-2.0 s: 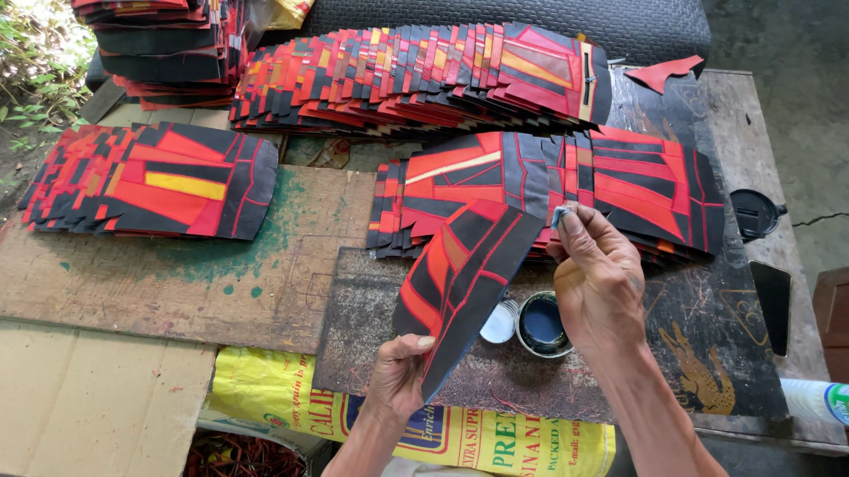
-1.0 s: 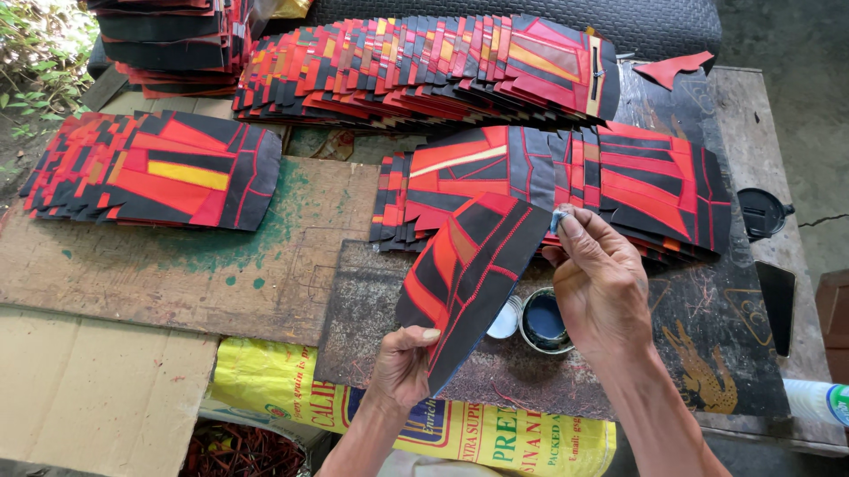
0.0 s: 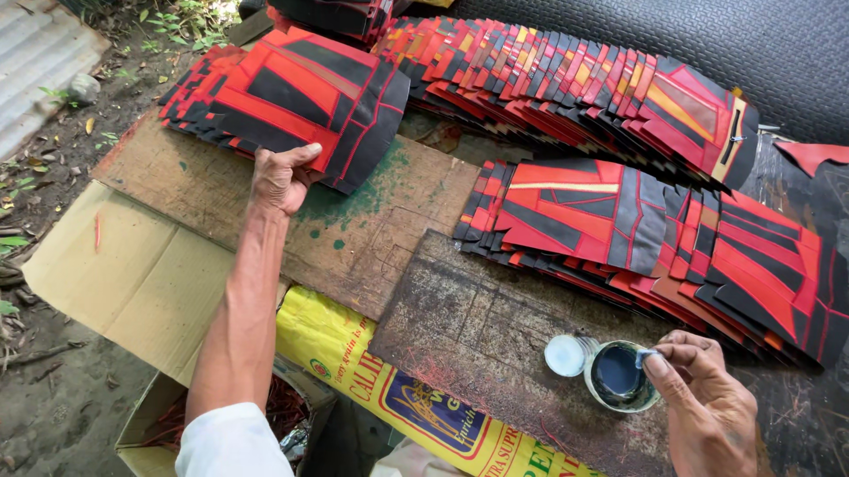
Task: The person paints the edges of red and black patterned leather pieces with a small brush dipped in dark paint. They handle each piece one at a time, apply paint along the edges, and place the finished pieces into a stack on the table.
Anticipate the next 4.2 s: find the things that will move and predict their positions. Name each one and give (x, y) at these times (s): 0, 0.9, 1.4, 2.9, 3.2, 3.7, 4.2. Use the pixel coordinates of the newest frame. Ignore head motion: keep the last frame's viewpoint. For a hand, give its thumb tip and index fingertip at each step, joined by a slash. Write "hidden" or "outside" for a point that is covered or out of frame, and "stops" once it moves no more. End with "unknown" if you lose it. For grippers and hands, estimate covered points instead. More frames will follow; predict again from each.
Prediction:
red and black leather piece with brown stripe: (313, 106) (333, 127) stops
red and black leather piece with cream stripe: (578, 212) (578, 212) (578, 212) (500, 213) (513, 236) (540, 256) (543, 249)
small blue paint applicator: (643, 358) (594, 349) hidden (588, 343) (603, 312) (583, 323) (561, 357)
left hand: (313, 147)/(311, 140) (355, 174)/(342, 157) (547, 233)/(507, 185) (506, 245)/(515, 236) (491, 294)/(504, 287) (510, 307)/(527, 300) (510, 298)/(527, 298)
right hand: (653, 363)/(652, 359) (601, 359)/(607, 343) (584, 367)/(573, 353) (581, 349)/(589, 339) (614, 318)/(611, 308) (589, 330)/(585, 327) (567, 365)/(566, 357)

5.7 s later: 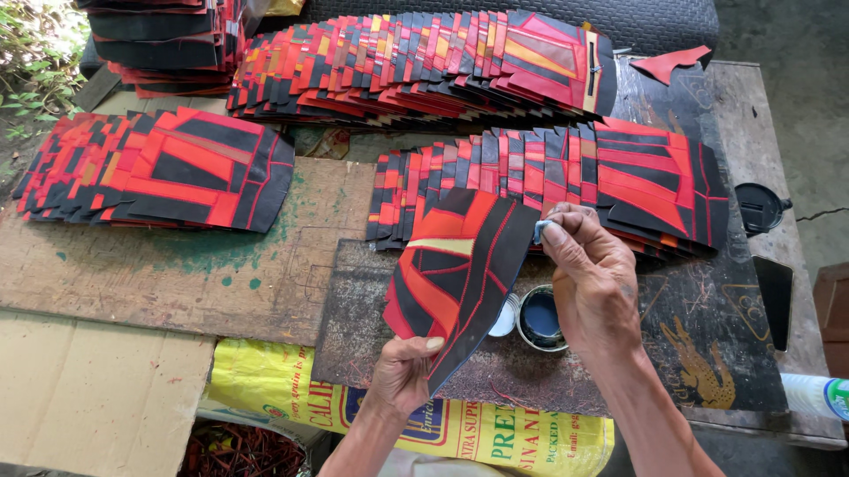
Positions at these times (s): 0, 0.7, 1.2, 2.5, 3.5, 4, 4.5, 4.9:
red and black leather piece with cream stripe: (455, 278) (456, 284) (458, 280) (288, 156) (215, 170) stops
small blue paint applicator: (541, 231) (546, 229) (541, 233) (509, 300) (510, 304) (500, 300) hidden hidden
left hand: (433, 339)/(454, 318) (428, 346)/(448, 311) (430, 342)/(448, 311) (319, 222)/(307, 215) (215, 214)/(193, 207) (417, 217)/(413, 208) (442, 221)/(431, 196) (440, 220)/(429, 194)
right hand: (556, 235)/(556, 228) (563, 231)/(557, 220) (555, 235)/(553, 226) (511, 306)/(519, 296) (517, 315)/(522, 300) (504, 305)/(500, 295) (486, 302)/(478, 296) (483, 300)/(475, 296)

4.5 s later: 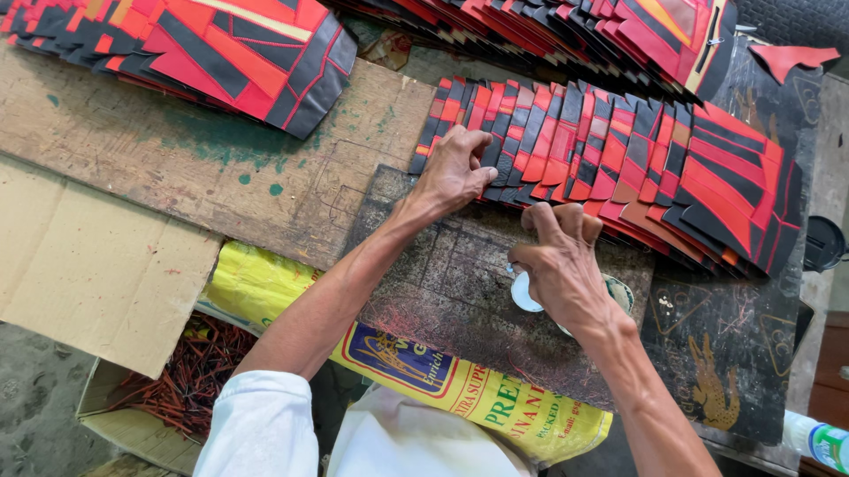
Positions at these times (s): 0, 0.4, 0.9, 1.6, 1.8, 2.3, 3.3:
red leather piece with black stripes: (738, 186) (738, 186) (738, 186) (738, 186) (748, 179) (553, 101) (508, 114)
small blue paint applicator: hidden hidden hidden (610, 336) (616, 337) (599, 341) (580, 324)
left hand: (494, 173)/(489, 141) (493, 171)/(488, 139) (485, 157)/(486, 128) (699, 182)/(682, 155) (716, 173)/(707, 148) (492, 67)/(492, 54) (523, 133)/(517, 136)
right hand: (525, 274)/(519, 266) (520, 270)/(514, 264) (521, 268)/(517, 266) (611, 348)/(626, 333) (614, 349)/(633, 335) (600, 354)/(615, 336) (581, 338)/(592, 320)

